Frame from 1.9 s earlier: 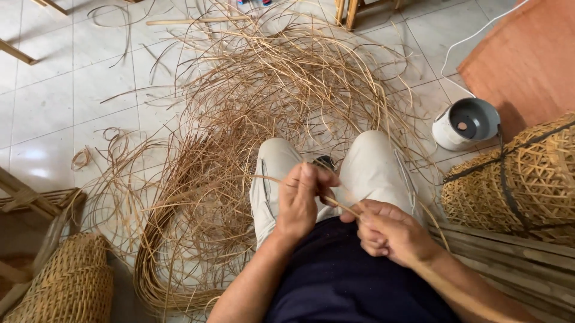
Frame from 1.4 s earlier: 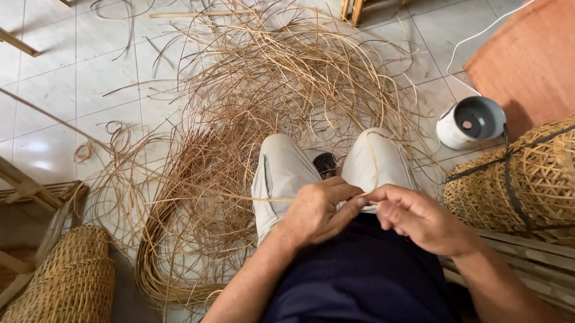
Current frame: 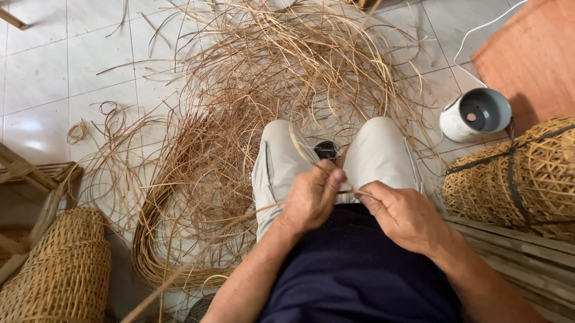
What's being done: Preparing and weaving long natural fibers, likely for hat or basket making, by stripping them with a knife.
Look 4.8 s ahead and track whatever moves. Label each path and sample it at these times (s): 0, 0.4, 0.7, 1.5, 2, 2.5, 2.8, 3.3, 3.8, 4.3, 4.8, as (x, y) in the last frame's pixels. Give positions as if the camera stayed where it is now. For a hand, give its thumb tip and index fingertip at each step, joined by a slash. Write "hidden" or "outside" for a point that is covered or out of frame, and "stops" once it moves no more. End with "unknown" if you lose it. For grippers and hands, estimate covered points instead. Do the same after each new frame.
long tan rattan strip: (352, 191) (333, 195) (351, 203) (350, 192) (356, 207) (357, 185) (355, 194) (357, 201) (374, 178) (360, 189) (339, 192)
left hand: (341, 172)/(342, 180) (289, 144)/(302, 160) (339, 159)/(334, 166) (333, 162)/(339, 176) (352, 169)/(347, 178) (371, 185)/(364, 182) (345, 179)/(340, 186) (336, 172)/(332, 178) (391, 191)/(369, 179) (360, 174)/(356, 188) (308, 148)/(317, 164)
right hand: (367, 197)/(364, 207) (386, 214)/(375, 213) (360, 213)/(359, 210) (382, 206)/(360, 204) (367, 219)/(355, 213) (377, 199)/(357, 199) (380, 202)/(357, 201) (399, 220)/(375, 220) (390, 194)/(377, 198) (379, 197)/(365, 201) (393, 211)/(376, 213)

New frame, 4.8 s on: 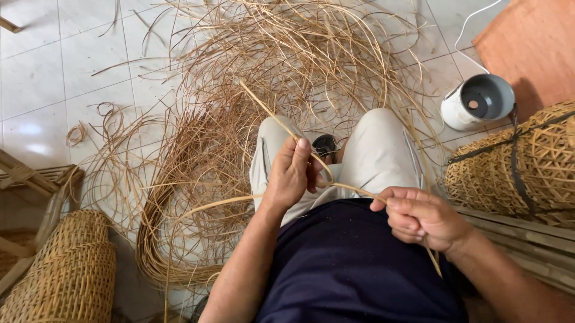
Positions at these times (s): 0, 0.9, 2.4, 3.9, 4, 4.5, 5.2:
long tan rattan strip: (338, 185) (355, 174) (353, 191) (345, 179) (342, 176) (347, 187) (347, 191)
left hand: (305, 140)/(315, 156) (366, 180)/(349, 182) (312, 154)/(319, 169) (356, 180)/(342, 179) (358, 180)/(344, 183) (347, 171)/(341, 183) (329, 155)/(327, 166)
right hand: (394, 202)/(376, 205) (364, 196)/(363, 195) (382, 198)/(378, 206) (361, 194)/(362, 197) (357, 191)/(362, 196) (359, 190)/(355, 197) (371, 210)/(367, 198)

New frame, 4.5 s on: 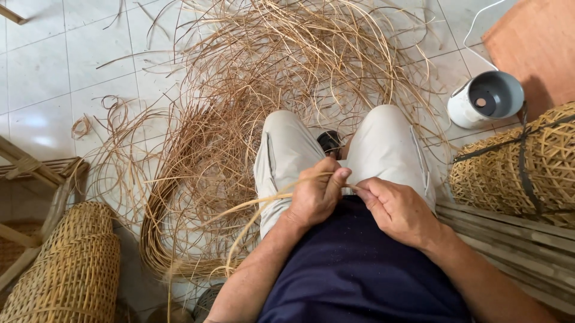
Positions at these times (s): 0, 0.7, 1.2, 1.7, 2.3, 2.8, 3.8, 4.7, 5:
long tan rattan strip: (349, 186) (350, 190) (346, 169) (340, 195) (377, 171) (372, 186) (379, 173) (370, 211) (369, 210)
left hand: (350, 170)/(344, 181) (333, 154)/(330, 164) (357, 176)/(344, 182) (300, 148)/(304, 160) (368, 182)/(364, 179) (363, 166)/(360, 177) (382, 186)/(371, 188) (301, 164)/(306, 169) (317, 157)/(324, 159)
right hand: (362, 189)/(358, 196) (374, 209)/(369, 198) (362, 192)/(356, 195) (401, 214)/(393, 211) (379, 189)/(385, 191) (386, 193)/(388, 199) (390, 202)/(390, 199) (471, 235)/(464, 228) (384, 216)/(380, 209)

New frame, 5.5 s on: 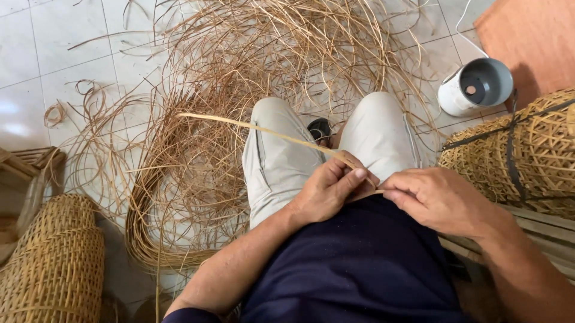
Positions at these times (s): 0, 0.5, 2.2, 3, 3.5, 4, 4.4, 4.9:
long tan rattan strip: (370, 185) (382, 193) (432, 145) (540, 113) (544, 122) (434, 101) (427, 157) (409, 176)
left hand: (361, 173)/(364, 175) (327, 161)/(332, 165) (189, 137)/(169, 97) unknown
right hand: (391, 198)/(391, 197) (460, 233)/(450, 233) (440, 184)/(432, 176) (468, 163)/(453, 158) (534, 153)/(516, 150) (469, 176)/(460, 166) (452, 233)/(438, 222) (497, 275)/(435, 246)

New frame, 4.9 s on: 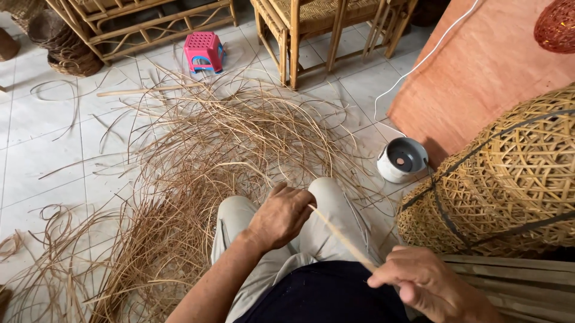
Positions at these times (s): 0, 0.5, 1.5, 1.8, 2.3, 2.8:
long tan rattan strip: (337, 232) (348, 217) (355, 214) (347, 203) (258, 223) (365, 240)
left hand: (312, 210)/(310, 207) (287, 213)/(279, 210) (227, 176)/(231, 171) (241, 179)/(243, 175) (339, 226)/(340, 216) (383, 283)/(382, 265)
right hand: (402, 292)/(370, 287) (438, 239)/(444, 254) (405, 237)/(395, 240) (385, 235)/(372, 212) (351, 237)/(346, 233) (398, 240)/(382, 250)

